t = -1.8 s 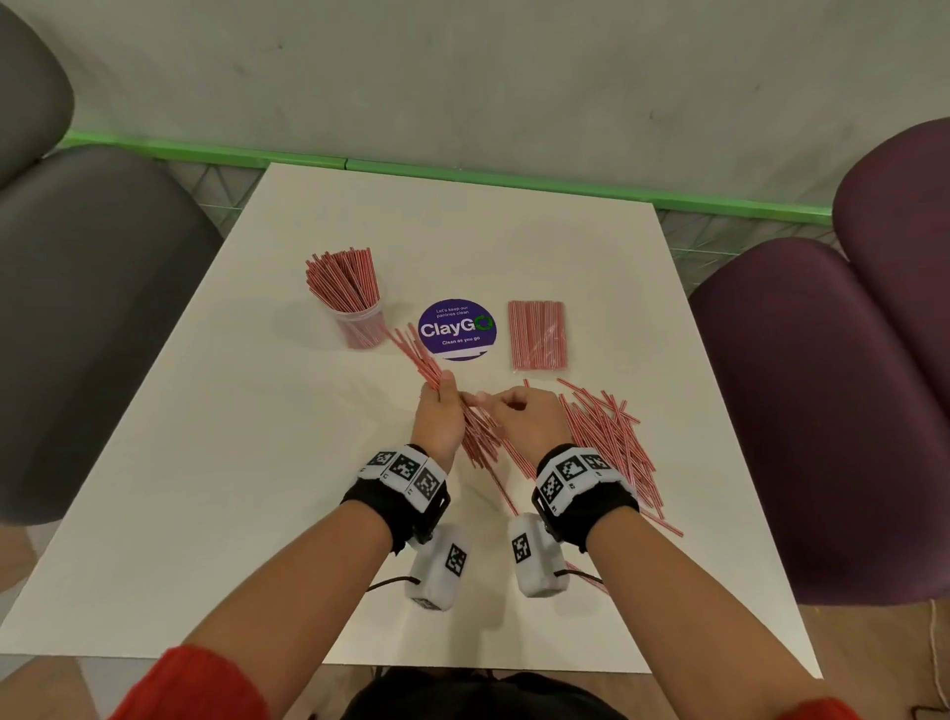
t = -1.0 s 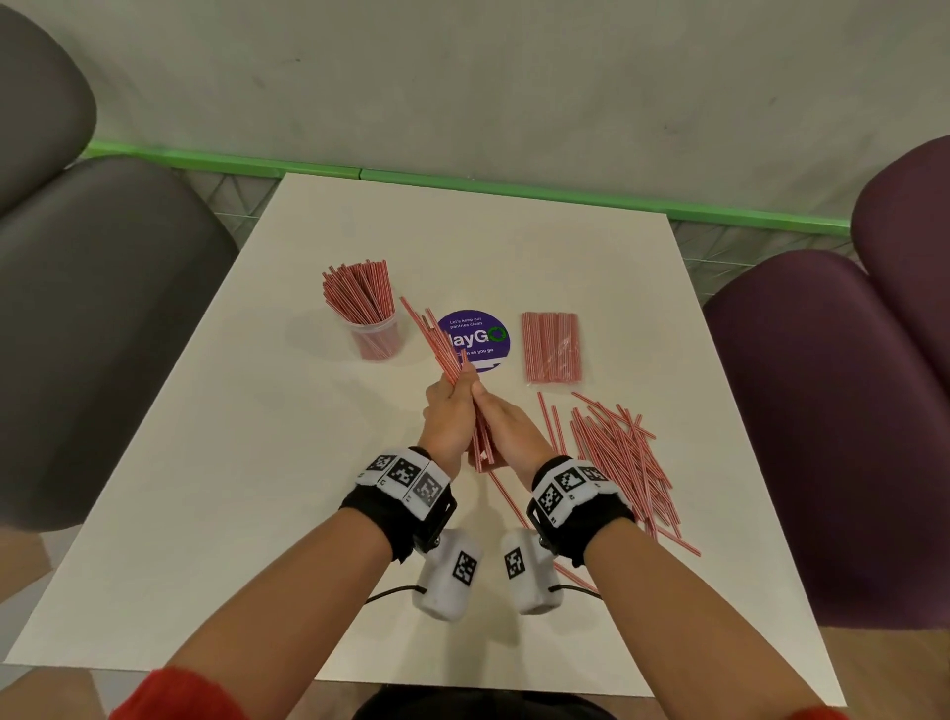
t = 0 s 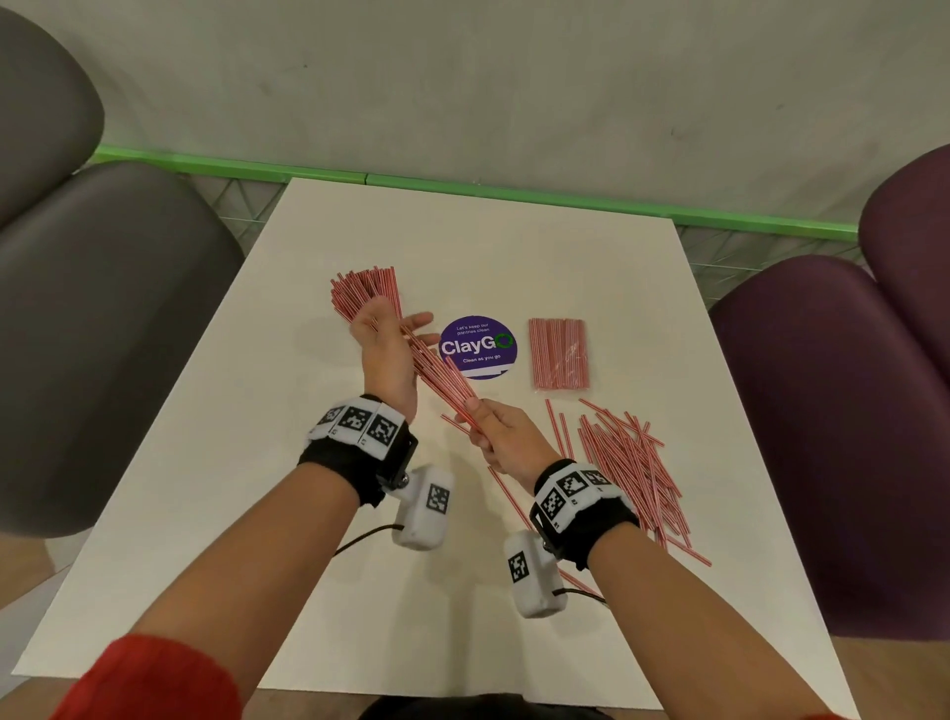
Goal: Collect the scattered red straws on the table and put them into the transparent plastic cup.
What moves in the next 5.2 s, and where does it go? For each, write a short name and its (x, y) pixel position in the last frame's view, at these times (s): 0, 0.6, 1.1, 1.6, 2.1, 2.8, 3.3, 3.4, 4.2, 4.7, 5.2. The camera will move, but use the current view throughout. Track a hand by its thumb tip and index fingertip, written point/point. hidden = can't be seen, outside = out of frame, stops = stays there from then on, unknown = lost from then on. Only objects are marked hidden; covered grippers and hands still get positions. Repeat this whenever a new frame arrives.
bunch of red straws: (442, 379) (424, 364) (403, 367) (356, 307) (371, 306) hidden hidden hidden hidden hidden hidden
large bunch of red straws: (632, 472) (632, 472) (632, 472) (632, 472) (632, 472) (632, 472) (602, 473) (607, 473) (566, 478) (564, 480) (550, 469)
left hand: (384, 301)/(391, 299) (388, 301)/(419, 316) (331, 307)/(365, 307) (311, 247)/(321, 250) (357, 269)/(363, 271) (399, 319)/(401, 302) (507, 488)/(488, 438) (512, 487)/(484, 439) (538, 445)/(518, 427) (561, 433)/(554, 467) (550, 417)/(542, 434)
right hand: (472, 395)/(457, 422) (450, 369)/(438, 403) (428, 340)/(402, 366) (376, 292)/(366, 333) (392, 318)/(412, 317) (445, 327)/(450, 333) (581, 456)/(618, 425) (586, 465)/(631, 430) (572, 468)/(593, 440) (567, 434)/(564, 436) (560, 441)/(550, 423)

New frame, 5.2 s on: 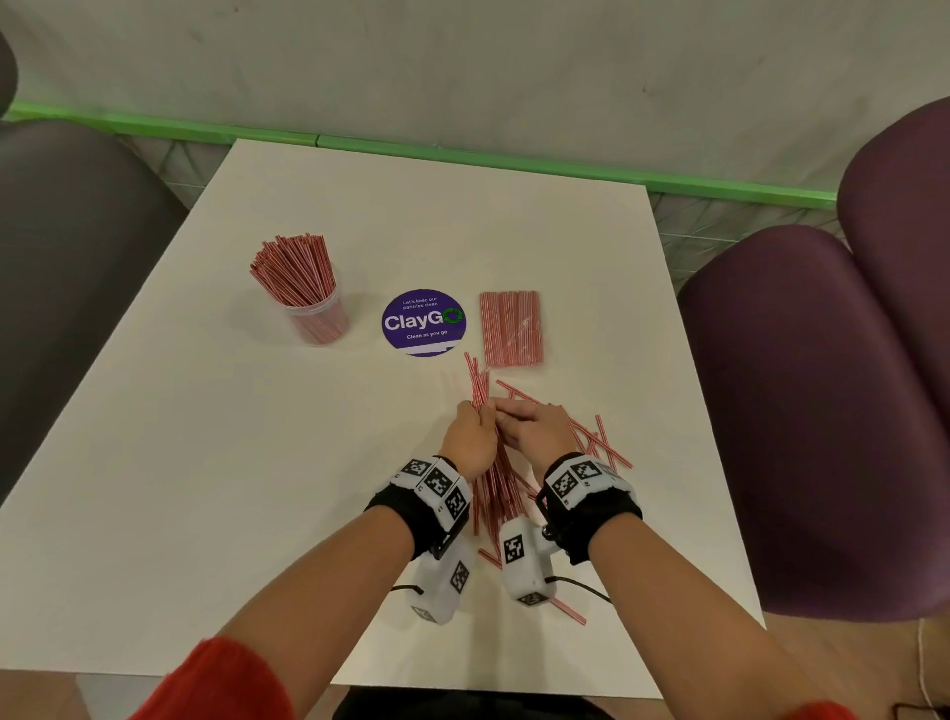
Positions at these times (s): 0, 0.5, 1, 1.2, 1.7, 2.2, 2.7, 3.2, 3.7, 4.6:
large bunch of red straws: (491, 450) (449, 403) (438, 368) (424, 355) (413, 350) (415, 361) (463, 359) (443, 341) (450, 342) (422, 369)
left hand: (487, 397)/(483, 414) (408, 339)/(418, 350) (434, 345)/(430, 344) (437, 338)/(446, 348) (377, 288)/(382, 282) (344, 296)/(366, 295) (303, 313)/(331, 313) (426, 346)/(463, 356) (451, 361)/(474, 373) (442, 318)/(405, 285)
right hand: (497, 422)/(491, 403) (513, 379)/(469, 415) (480, 363)/(449, 397) (454, 361)/(435, 408) (438, 378)/(431, 407) (445, 390)/(436, 418) (477, 380)/(464, 404) (445, 361)/(426, 382) (449, 361)/(450, 396) (424, 378)/(429, 425)

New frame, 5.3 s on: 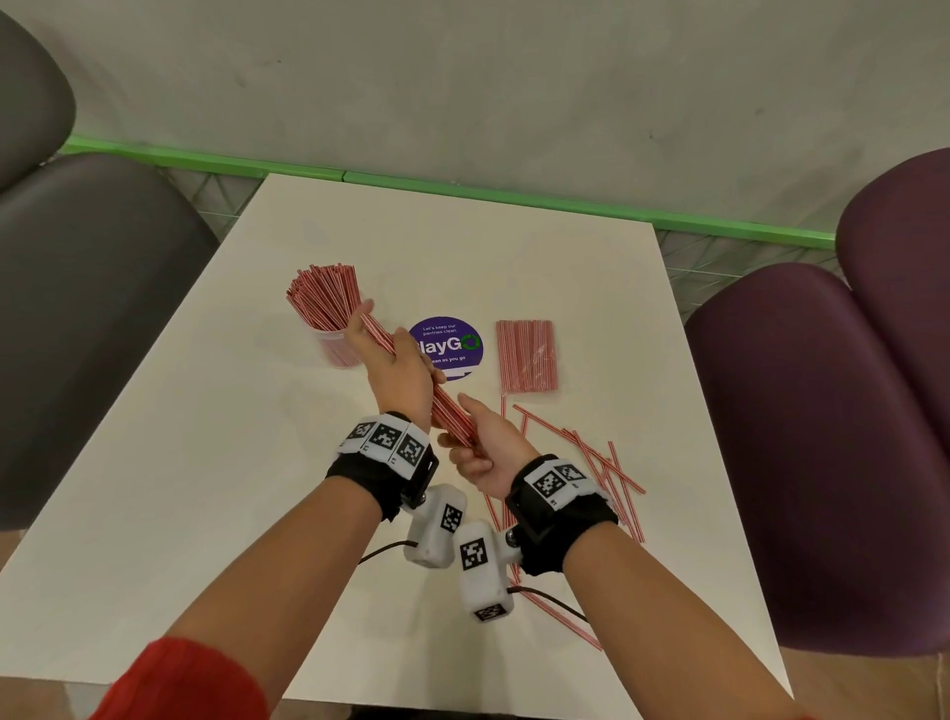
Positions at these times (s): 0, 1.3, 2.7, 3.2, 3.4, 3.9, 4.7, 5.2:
large bunch of red straws: (423, 386) (401, 392) (321, 302) hidden hidden hidden hidden hidden
thin bunch of red straws: (509, 501) (509, 501) (509, 501) (509, 501) (509, 501) (509, 501) (539, 483) (518, 470)
left hand: (399, 337)/(374, 300) (350, 331)/(352, 325) (303, 252)/(304, 252) (328, 289)/(311, 248) (411, 373)/(397, 327) (465, 450)/(467, 436) (515, 463)/(505, 454) (509, 438)/(519, 458)
right hand: (459, 397)/(435, 425) (420, 381)/(408, 417) (356, 313)/(378, 317) (389, 319)/(405, 320) (461, 367)/(475, 361) (594, 479)/(618, 468) (530, 468)/(525, 460) (514, 457)/(507, 446)

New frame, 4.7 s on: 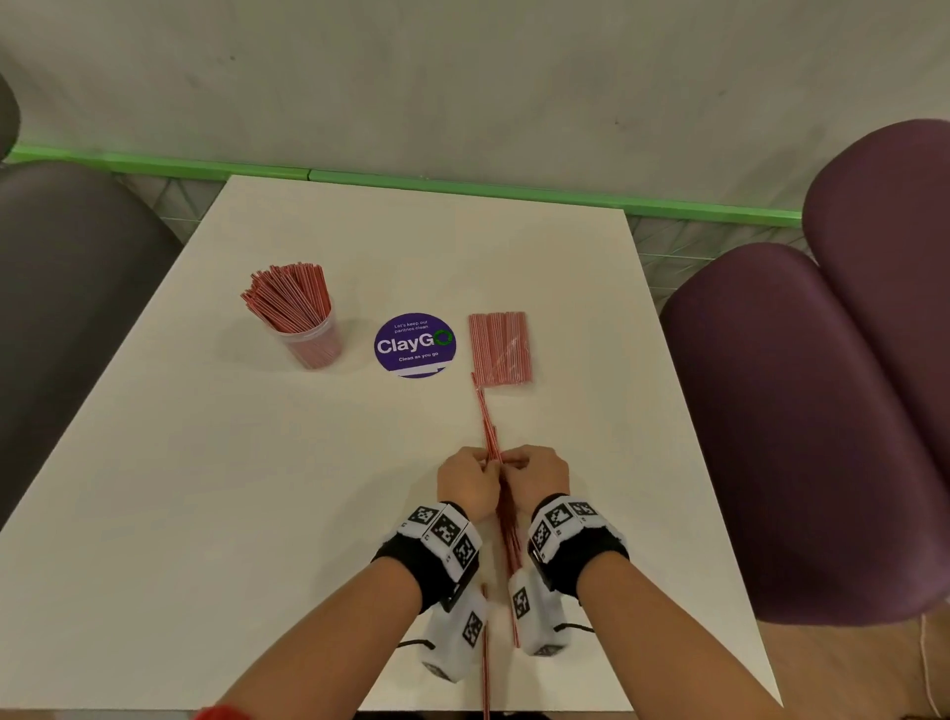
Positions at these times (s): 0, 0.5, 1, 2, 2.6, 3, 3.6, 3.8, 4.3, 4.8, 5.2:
thin bunch of red straws: (499, 475) (483, 467) (440, 421) (411, 422) (430, 462) (460, 443) (442, 393) (448, 392) (446, 400) (451, 432) (452, 438)
single red straw: hidden hidden (520, 576) (516, 575) (490, 488) (463, 423) hidden hidden hidden hidden hidden
single red straw: hidden hidden hidden (418, 615) (418, 615) (418, 615) (471, 541) (468, 493) (460, 484) (456, 458) (456, 441)
single red straw: hidden hidden (461, 406) (461, 406) (461, 406) (461, 406) (461, 406) (463, 411) (465, 407) (482, 426) (474, 431)
left hand: (490, 457)/(480, 448) (483, 432)/(495, 452) (435, 385)/(454, 405) (420, 400)/(431, 404) (444, 443)/(451, 452) (476, 444)/(470, 457) (461, 402)/(437, 401) (468, 415)/(446, 414) (442, 424)/(440, 424) (462, 452)/(461, 473) (468, 454)/(477, 465)
right hand: (506, 461)/(501, 453) (489, 450)/(482, 439) (465, 429)/(467, 418) (485, 504)/(516, 506) (496, 490)/(500, 498) (470, 406)/(465, 410) (488, 500)/(505, 501) (489, 491)/(504, 495) (478, 483)/(488, 500) (494, 445)/(508, 427) (481, 430)/(481, 425)

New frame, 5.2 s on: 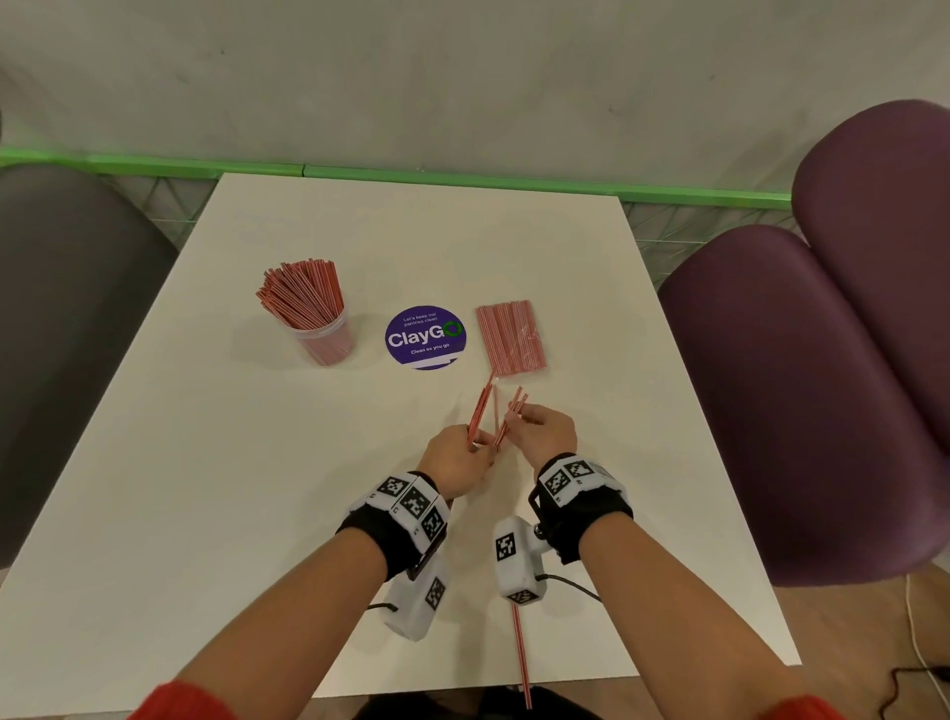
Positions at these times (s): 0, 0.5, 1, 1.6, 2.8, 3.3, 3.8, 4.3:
thin bunch of red straws: (473, 426) (481, 428) (446, 419) (401, 464) (443, 422) (375, 388) (382, 383) (388, 385)
single red straw: (521, 638) (521, 638) (521, 638) (527, 619) hidden hidden hidden hidden
single red straw: (496, 417) (490, 437) hidden hidden hidden hidden hidden hidden
left hand: (490, 441)/(499, 451) (497, 436)/(494, 458) (448, 429)/(444, 436) (408, 494)/(399, 492) (452, 423)/(446, 437) (366, 356)/(380, 358) (369, 351)/(393, 362) (383, 355)/(409, 367)
right hand: (499, 417)/(498, 412) (491, 435)/(474, 426) (468, 432)/(472, 430) (504, 574)/(525, 554) (451, 415)/(455, 416) (460, 396)/(432, 431) (435, 387)/(402, 433) (434, 381)/(397, 409)

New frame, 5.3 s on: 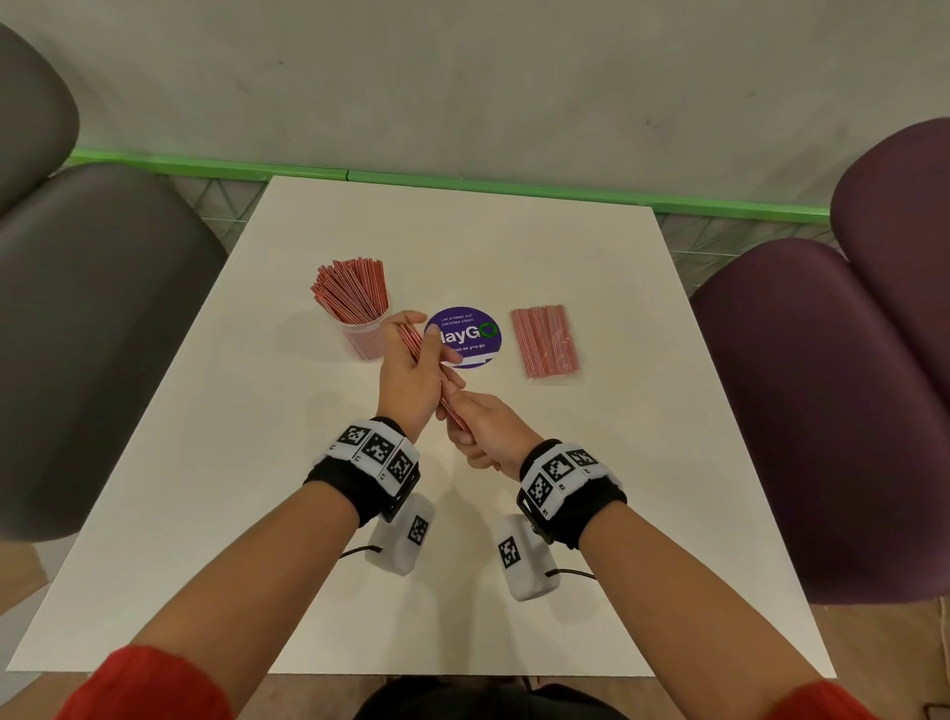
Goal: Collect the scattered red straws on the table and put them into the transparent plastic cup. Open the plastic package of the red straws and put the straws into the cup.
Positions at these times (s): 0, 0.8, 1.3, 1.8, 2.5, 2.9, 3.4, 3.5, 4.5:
thin bunch of red straws: (433, 376) (403, 360) (341, 282) (364, 299) hidden hidden hidden hidden hidden
plastic packet of red straws: (545, 341) (545, 341) (545, 341) (545, 341) (545, 341) (543, 335) (541, 350) (537, 347) (436, 322)
left hand: (426, 323)/(429, 320) (376, 309)/(390, 327) (298, 221)/(304, 221) (347, 254)/(351, 256) (375, 268)/(366, 234) (486, 337)/(476, 303) (523, 354)/(523, 367) (525, 349)/(526, 369) (416, 319)/(423, 313)
right hand: (445, 376)/(442, 418) (430, 354)/(416, 382) (386, 290)/(386, 319) (381, 315)/(400, 313) (425, 298)/(434, 300) (521, 330)/(540, 324) (536, 370)/(538, 375) (526, 372)/(530, 369) (533, 306)/(524, 302)

